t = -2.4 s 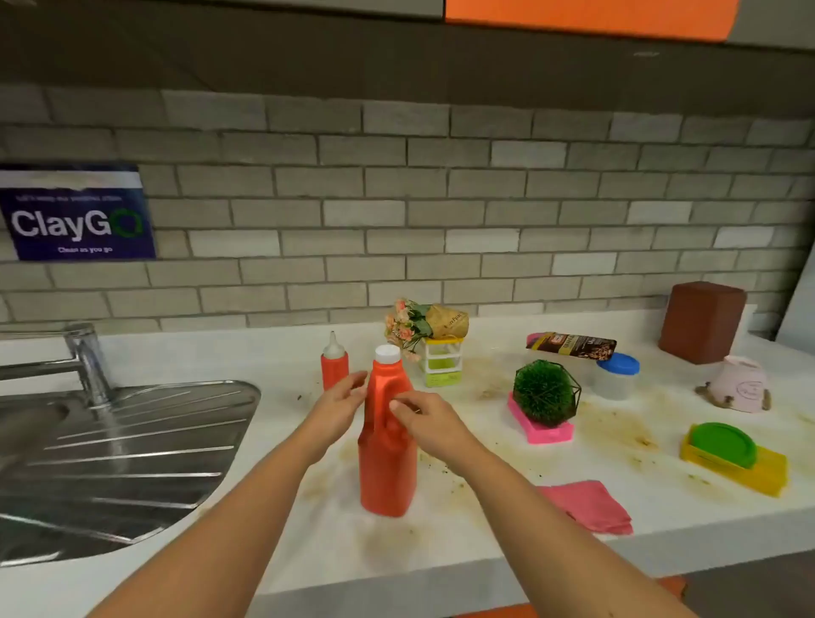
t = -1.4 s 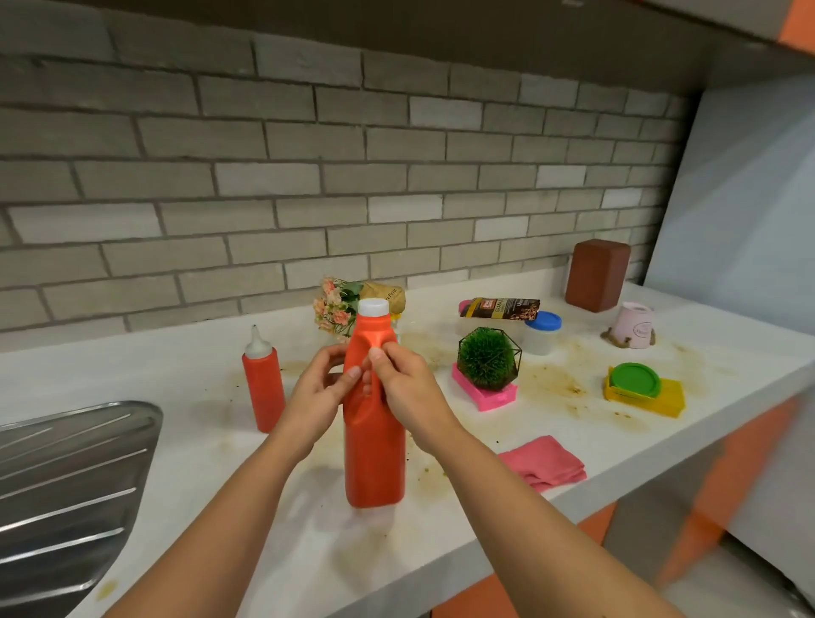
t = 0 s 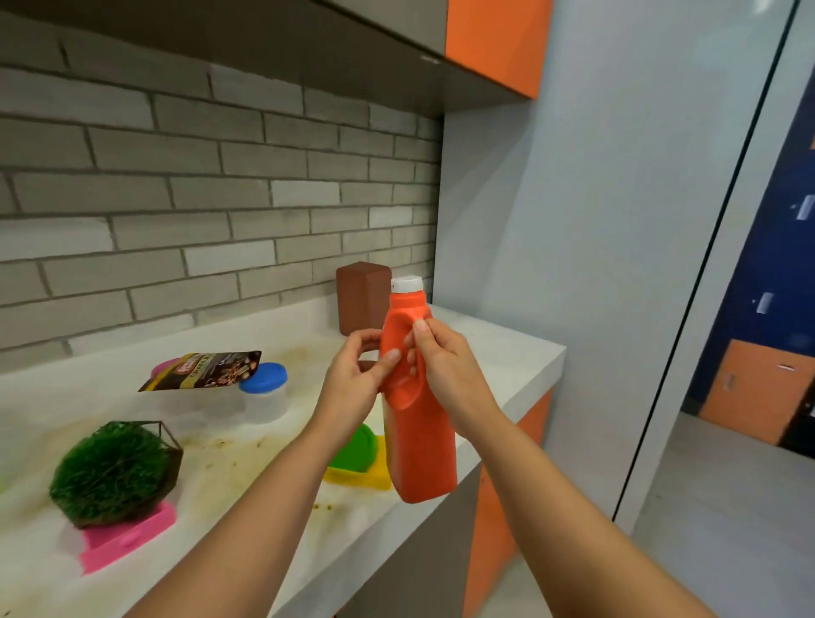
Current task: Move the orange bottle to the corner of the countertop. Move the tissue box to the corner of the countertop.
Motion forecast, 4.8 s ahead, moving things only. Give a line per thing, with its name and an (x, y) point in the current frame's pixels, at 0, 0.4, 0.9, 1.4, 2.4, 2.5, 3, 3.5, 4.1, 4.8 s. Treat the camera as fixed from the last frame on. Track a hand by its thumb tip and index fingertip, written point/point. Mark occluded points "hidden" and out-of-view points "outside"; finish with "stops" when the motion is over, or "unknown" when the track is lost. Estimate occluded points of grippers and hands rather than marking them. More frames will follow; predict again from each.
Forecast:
orange bottle with white cap: (415, 398) (491, 341) (522, 297) (487, 275) (441, 272) (438, 271) (428, 275) stops
brown tissue box with wooden top: (363, 298) (363, 298) (363, 298) (363, 298) (363, 298) (363, 298) (363, 298) (363, 298) (371, 304) (388, 290)
left hand: (397, 346)/(392, 331) (478, 303)/(474, 290) (511, 272)/(502, 263) (482, 255)/(476, 246) (438, 258)/(431, 258) (436, 259)/(430, 258) (426, 258)/(421, 258) (421, 249)/(418, 245) (400, 259)/(371, 264) (406, 258)/(380, 262)
right hand: (419, 317)/(404, 347) (498, 279)/(488, 300) (526, 251)/(522, 266) (488, 240)/(489, 250) (443, 251)/(441, 257) (441, 252)/(440, 258) (432, 255)/(431, 260) (429, 254)/(427, 258) (434, 273)/(430, 270) (443, 289)/(438, 293)

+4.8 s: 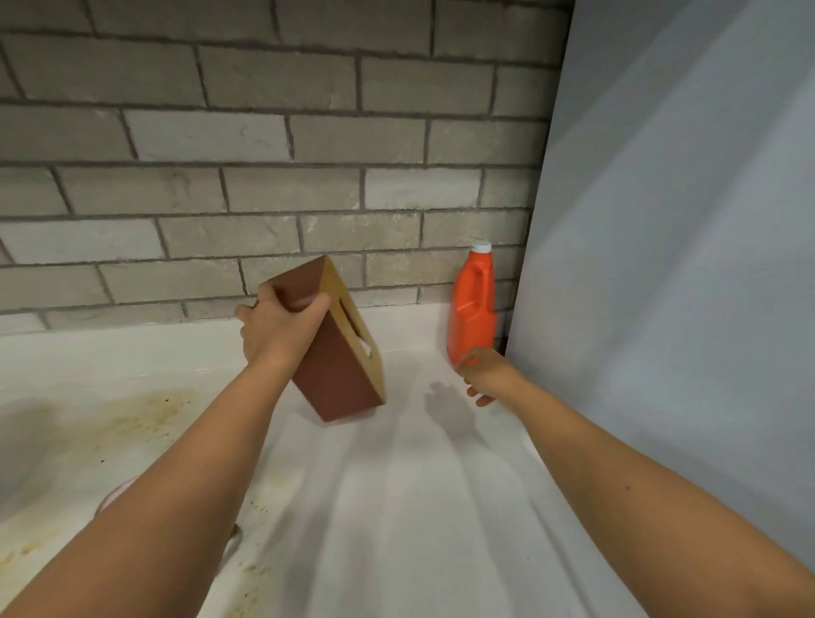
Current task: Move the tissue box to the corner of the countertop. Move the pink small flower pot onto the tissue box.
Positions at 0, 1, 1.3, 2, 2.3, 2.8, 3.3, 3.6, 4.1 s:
brown tissue box with wooden top: (331, 342) (476, 395) (476, 393) (475, 388) (476, 387) (482, 390) stops
small pink flower pot with rope handles: (120, 497) (120, 497) (120, 497) (120, 497) (120, 497) (120, 497) (120, 497) (148, 547) (148, 525)
left hand: (328, 295)/(285, 291) (415, 382)/(411, 402) (417, 382)/(415, 401) (426, 381)/(418, 394) (435, 376)/(421, 395) (372, 391)/(364, 373) (192, 531)/(215, 425) (158, 571)/(194, 446) (164, 536)/(184, 448)
right hand: (459, 365)/(456, 366) (548, 375)/(538, 378) (544, 373)/(532, 371) (544, 370)/(539, 369) (532, 360)/(533, 349) (423, 341)/(418, 320) (269, 416)/(275, 386) (220, 481)/(237, 439) (215, 487)/(234, 456)

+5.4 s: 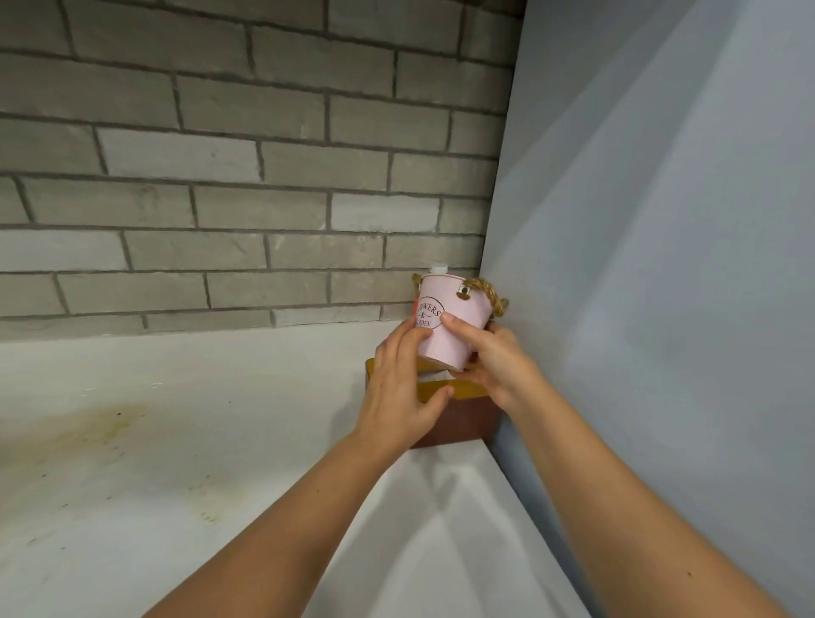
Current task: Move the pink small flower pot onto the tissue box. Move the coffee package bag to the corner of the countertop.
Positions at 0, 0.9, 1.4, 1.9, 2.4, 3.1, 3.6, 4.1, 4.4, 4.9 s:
small pink flower pot with rope handles: (451, 320) (474, 337) stops
left hand: (452, 386)/(429, 329) (447, 381)/(453, 346) (442, 377)/(452, 341) (401, 380)/(404, 341) (113, 478)/(125, 417) outside outside outside outside outside
right hand: (441, 320)/(448, 317) (454, 356)/(485, 323) (456, 362)/(494, 335) (427, 368)/(447, 356) (150, 428)/(192, 394) outside outside outside outside outside/(35, 335)

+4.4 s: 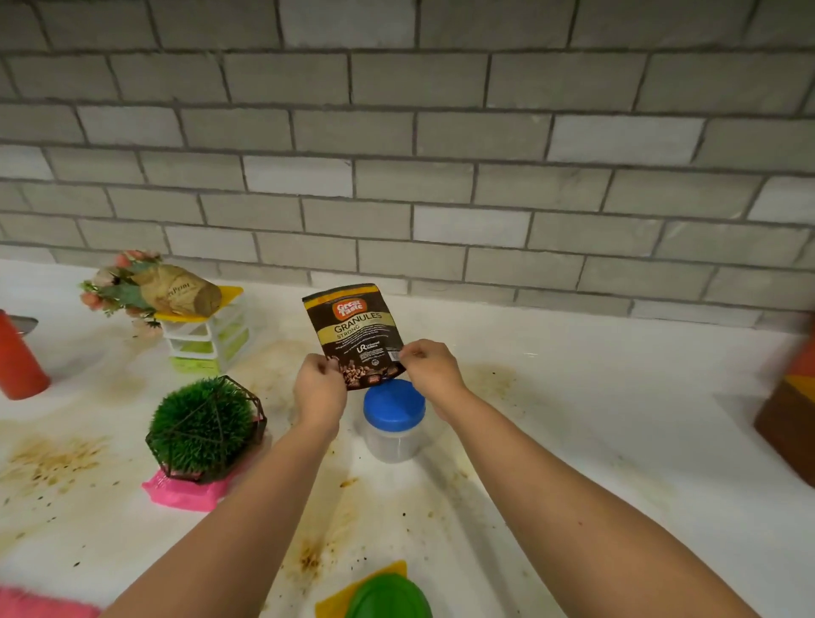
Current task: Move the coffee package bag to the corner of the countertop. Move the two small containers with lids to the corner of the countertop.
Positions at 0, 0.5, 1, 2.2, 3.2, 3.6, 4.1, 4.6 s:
dark coffee granules bag: (357, 336) (491, 290) (724, 306) (764, 344) stops
joined clear containers with blue and pink lids: (392, 408) (392, 408) (392, 408) (392, 408) (392, 408) (392, 408) (392, 408) (381, 390)
left hand: (326, 360)/(332, 363) (446, 318)/(451, 327) (667, 330)/(670, 341) (776, 333)/(755, 309) (720, 340)/(701, 318) (616, 338)/(609, 322) (414, 358)/(407, 341) (375, 380)/(351, 399)
right hand: (403, 350)/(399, 351) (530, 313)/(540, 305) outside outside/(800, 320) (777, 320)/(778, 281) (658, 340)/(649, 311) (484, 378)/(480, 354) (410, 397)/(410, 402)

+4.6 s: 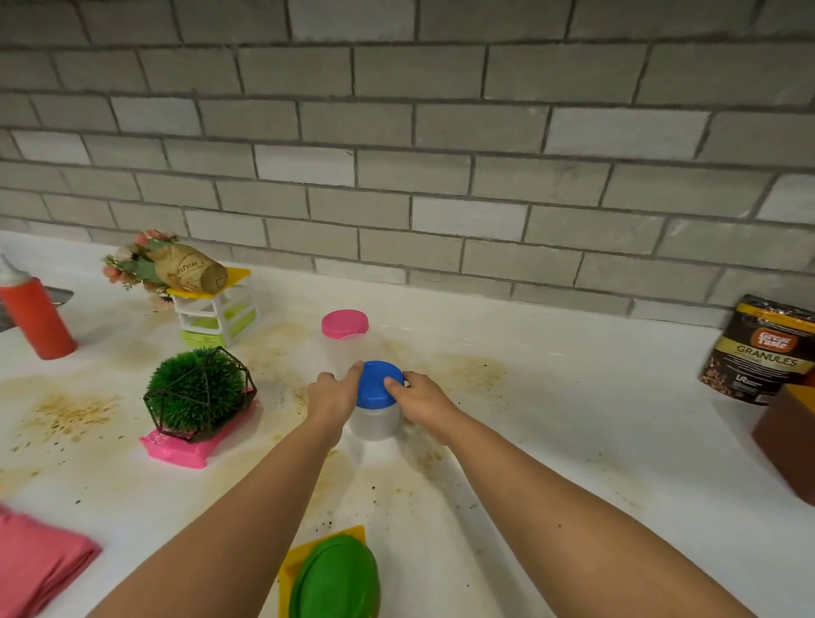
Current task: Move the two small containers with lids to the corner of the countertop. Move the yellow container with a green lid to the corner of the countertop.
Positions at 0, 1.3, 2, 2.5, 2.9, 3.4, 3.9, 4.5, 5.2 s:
joined clear containers with blue and pink lids: (363, 370) (631, 348) outside outside outside outside outside stops
left hand: (356, 360)/(336, 378) (646, 392)/(621, 391) outside outside outside outside outside (735, 450)/(702, 446) (303, 500)/(308, 508)
right hand: (388, 377)/(391, 383) (698, 394)/(685, 392) outside outside outside outside outside (790, 501)/(781, 532) (393, 565)/(403, 568)

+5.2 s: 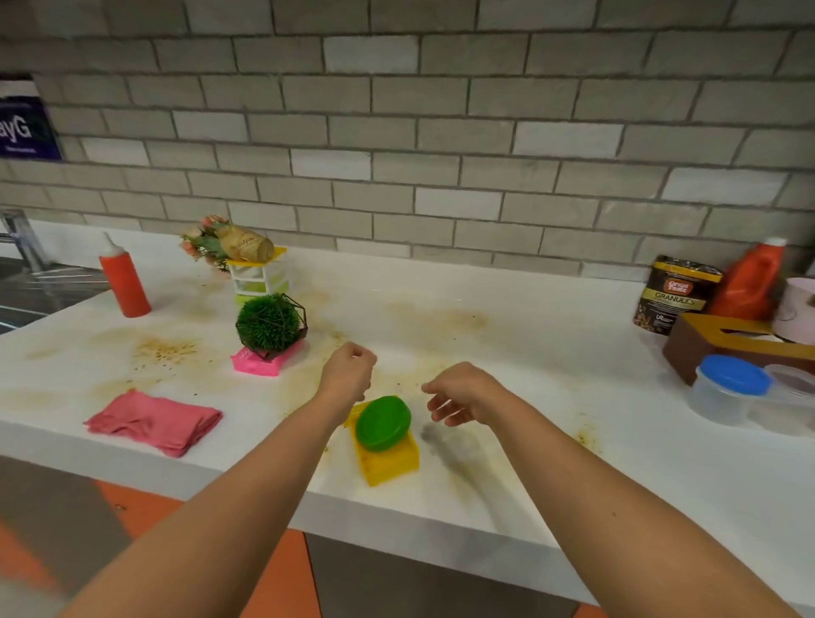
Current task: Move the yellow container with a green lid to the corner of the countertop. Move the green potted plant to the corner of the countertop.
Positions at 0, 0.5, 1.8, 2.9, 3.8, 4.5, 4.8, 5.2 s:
yellow container with green lid: (383, 437) (385, 440) (744, 327) (768, 314) (786, 315) hidden hidden hidden
left hand: (369, 355)/(372, 359) (353, 444)/(354, 451) (716, 334)/(710, 327) (759, 331)/(747, 314) (637, 317)/(632, 308) (354, 323)/(354, 316) (274, 313)/(283, 305) (222, 340)/(231, 338)
right hand: (423, 391)/(428, 396) (415, 448)/(418, 448) (767, 344)/(773, 348) (799, 332)/(795, 334) (658, 306)/(655, 303) (391, 326)/(389, 327) (351, 320)/(353, 322) (308, 342)/(313, 339)

